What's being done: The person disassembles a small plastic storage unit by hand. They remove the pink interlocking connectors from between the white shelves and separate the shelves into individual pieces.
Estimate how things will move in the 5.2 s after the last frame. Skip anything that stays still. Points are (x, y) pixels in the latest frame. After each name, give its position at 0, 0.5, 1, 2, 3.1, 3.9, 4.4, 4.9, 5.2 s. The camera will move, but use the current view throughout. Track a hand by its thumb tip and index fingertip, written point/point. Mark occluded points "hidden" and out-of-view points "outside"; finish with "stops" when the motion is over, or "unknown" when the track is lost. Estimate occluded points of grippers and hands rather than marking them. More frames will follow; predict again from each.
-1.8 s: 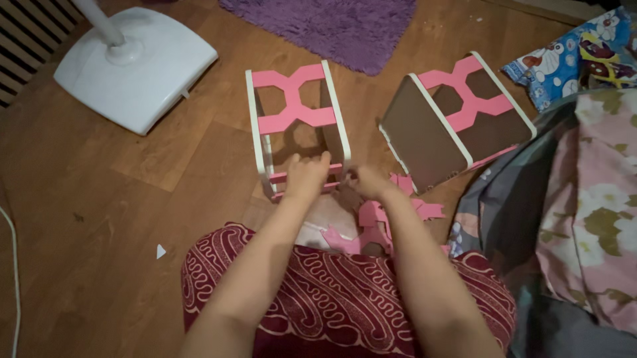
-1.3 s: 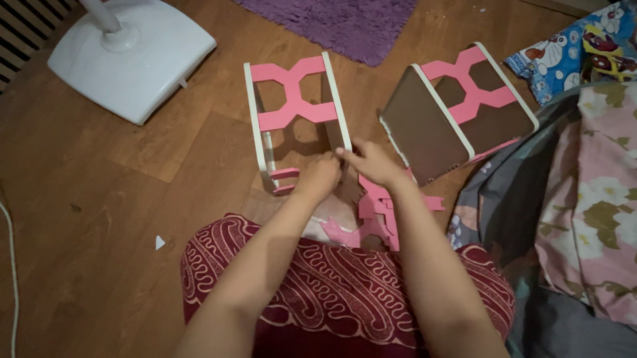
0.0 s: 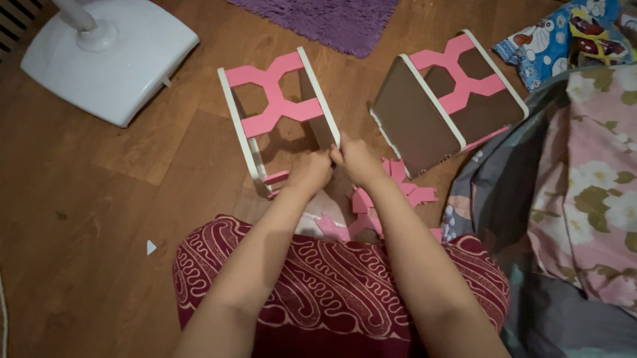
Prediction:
white square shelf panel: (242, 134) (240, 135) (239, 135) (236, 135) (236, 137) (236, 139) (237, 136) (228, 111) (242, 118)
left hand: (330, 162)/(327, 160) (333, 159)/(330, 156) (334, 160)/(329, 155) (326, 164)/(326, 156) (326, 158)/(327, 155) (328, 157)/(327, 154) (335, 168)/(332, 159) (269, 126)/(258, 128) (278, 151)/(242, 131)
right hand: (331, 146)/(335, 137) (332, 145)/(338, 134) (332, 143)/(336, 134) (330, 151)/(330, 141) (329, 147)/(330, 135) (329, 146)/(330, 135) (330, 147)/(335, 137) (333, 138)/(343, 117) (293, 184)/(285, 160)

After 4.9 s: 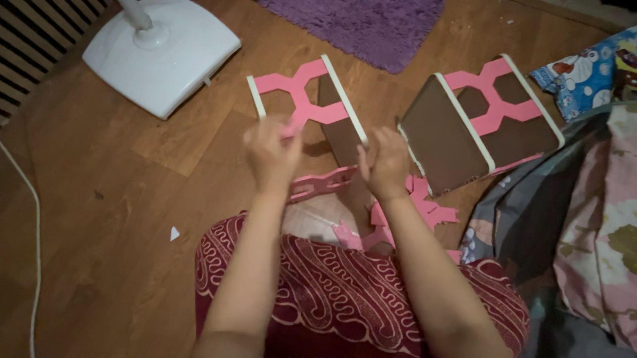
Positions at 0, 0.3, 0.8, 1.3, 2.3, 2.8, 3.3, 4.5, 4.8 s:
white square shelf panel: (262, 114) (273, 122) (294, 124) (291, 121) (295, 121) (294, 116) (296, 115) (296, 186) (291, 188)
white square shelf panel: (340, 119) (349, 114) (363, 112) (362, 113) (368, 127) (369, 126) (371, 120) (365, 138) (362, 140)
pink X-shaped connector: (320, 184) (320, 182) (366, 169) (366, 175) (339, 203) (371, 205) (391, 220) stops
pink X-shaped connector: (300, 96) (309, 96) (330, 93) (328, 92) (336, 98) (335, 95) (336, 96) (313, 137) (311, 139)
left hand: (299, 132)/(288, 134) (303, 157)/(271, 135) (325, 165)/(299, 139) (318, 168)/(294, 144) (296, 158)/(285, 138) (302, 152)/(283, 136) (305, 150)/(282, 131) (374, 153)/(361, 134) (371, 160)/(356, 131)
right hand: (358, 150)/(371, 130) (314, 190)/(310, 166) (330, 179)/(328, 174) (323, 173)/(325, 171) (321, 184)/(324, 177) (351, 204)/(355, 201) (354, 153)/(365, 148) (385, 145)/(383, 134) (387, 146)/(385, 136)

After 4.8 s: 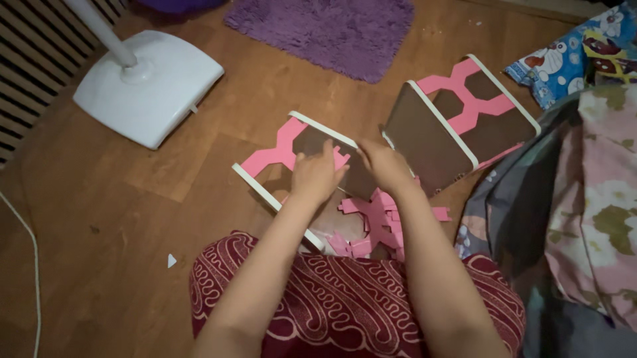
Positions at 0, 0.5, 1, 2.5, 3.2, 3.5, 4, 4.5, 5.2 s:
white square shelf panel: (273, 204) (288, 221) (298, 206) (366, 137) (372, 138) (370, 141) (372, 151) (359, 154) (344, 128)
white square shelf panel: (336, 149) (329, 156) (279, 129) (286, 136) (309, 152) (294, 153) (281, 174) (287, 184) (270, 190)
pink X-shaped connector: (287, 154) (294, 167) (273, 152) (337, 136) (343, 137) (341, 137) (364, 133) (376, 125) (325, 141)
left hand: (346, 168)/(328, 142) (288, 145)/(263, 141) (243, 152)/(249, 167) (307, 175)/(289, 149) (294, 175)/(288, 156) (282, 166)/(276, 154) (250, 198)/(247, 194) (261, 194)/(252, 201) (324, 177)/(327, 167)
right hand: (360, 153)/(358, 143) (355, 154)/(360, 135) (345, 150)/(351, 144) (317, 176)/(306, 147) (322, 169)/(312, 159) (321, 176)/(312, 154) (352, 176)/(367, 123) (391, 158)/(386, 132) (341, 171)/(337, 144)

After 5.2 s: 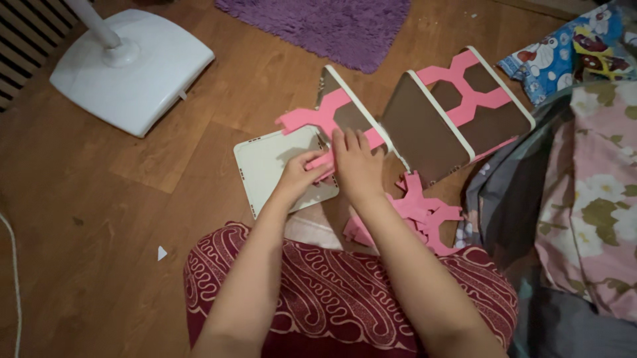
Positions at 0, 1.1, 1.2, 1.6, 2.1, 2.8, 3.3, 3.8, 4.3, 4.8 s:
white square shelf panel: (348, 114) (317, 131) (317, 130) (317, 131) (313, 133) (314, 135) (311, 137) (315, 144) (315, 146) (322, 139)
pink X-shaped connector: (328, 127) (289, 148) (289, 147) (287, 149) (288, 157) (292, 161) (292, 165) (303, 176) (322, 192) (333, 198)
left hand: (326, 164)/(328, 154) (344, 167)/(332, 144) (344, 166)/(332, 143) (342, 167)/(331, 145) (345, 169)/(329, 150) (344, 174)/(329, 157) (347, 174)/(330, 148) (306, 150)/(284, 136) (327, 162)/(309, 141) (342, 168)/(331, 143)
right hand: (344, 158)/(341, 130) (350, 163)/(346, 148) (349, 163)/(347, 150) (347, 163)/(348, 152) (346, 166)/(338, 146) (350, 168)/(339, 150) (349, 167)/(342, 152) (352, 169)/(341, 153) (336, 171)/(331, 145) (343, 164)/(333, 141)

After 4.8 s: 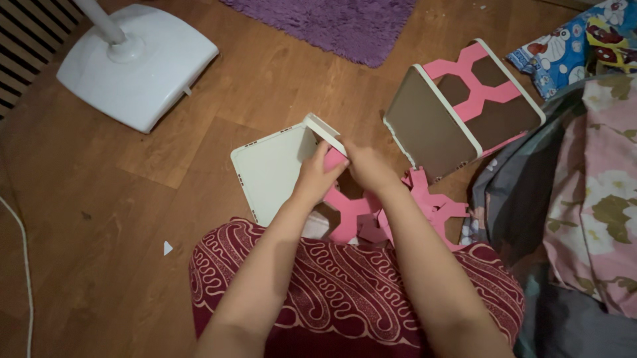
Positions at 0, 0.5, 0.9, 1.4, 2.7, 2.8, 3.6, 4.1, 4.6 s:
white square shelf panel: (326, 134) (346, 123) (371, 123) (374, 124) (279, 149) (281, 151) (281, 148) (277, 145) (256, 143)
pink X-shaped connector: (336, 201) (333, 206) (322, 205) (304, 204) (298, 184) stops
assembled white and pink shelf unit: (462, 109) (462, 109) (462, 109) (462, 109) (461, 110) (461, 110) (405, 91) (393, 97) (374, 112)
left hand: (346, 164)/(336, 139) (344, 164)/(335, 142) (328, 164)/(316, 152) (300, 171)/(286, 168) (259, 172)/(243, 177) (260, 173)/(247, 180) (334, 192)/(342, 179) (331, 188)/(333, 183) (302, 138)/(308, 143)
right hand: (348, 160)/(338, 137) (362, 146)/(362, 125) (394, 128)/(396, 115) (402, 124)/(406, 117) (458, 142)/(472, 142) (460, 140)/(467, 138) (457, 126)/(444, 128) (442, 127)/(430, 130) (426, 129)/(416, 137)

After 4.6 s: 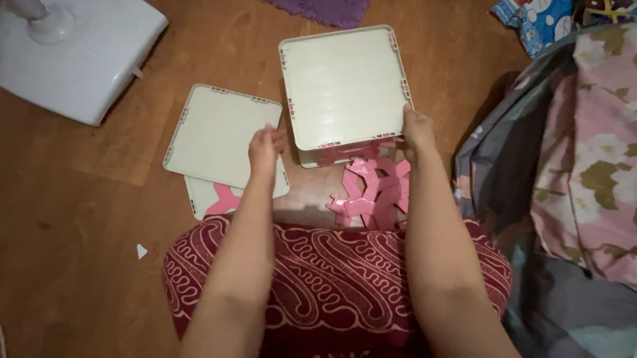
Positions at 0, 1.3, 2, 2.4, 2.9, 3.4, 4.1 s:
pink X-shaped connector: (372, 194) (358, 203) (353, 198) (343, 113) (332, 81) (337, 83) (320, 77)
left hand: (270, 126)/(278, 130) (282, 123)/(281, 132) (268, 120)/(270, 127) (249, 108)/(260, 111) (314, 130)/(313, 117) (315, 129)/(313, 113) (307, 122)/(299, 107)
right hand: (406, 105)/(395, 113) (385, 195)/(392, 187) (384, 176)/(381, 173) (406, 108)/(406, 103) (384, 104)/(382, 98) (392, 104)/(385, 95) (444, 105)/(437, 101)

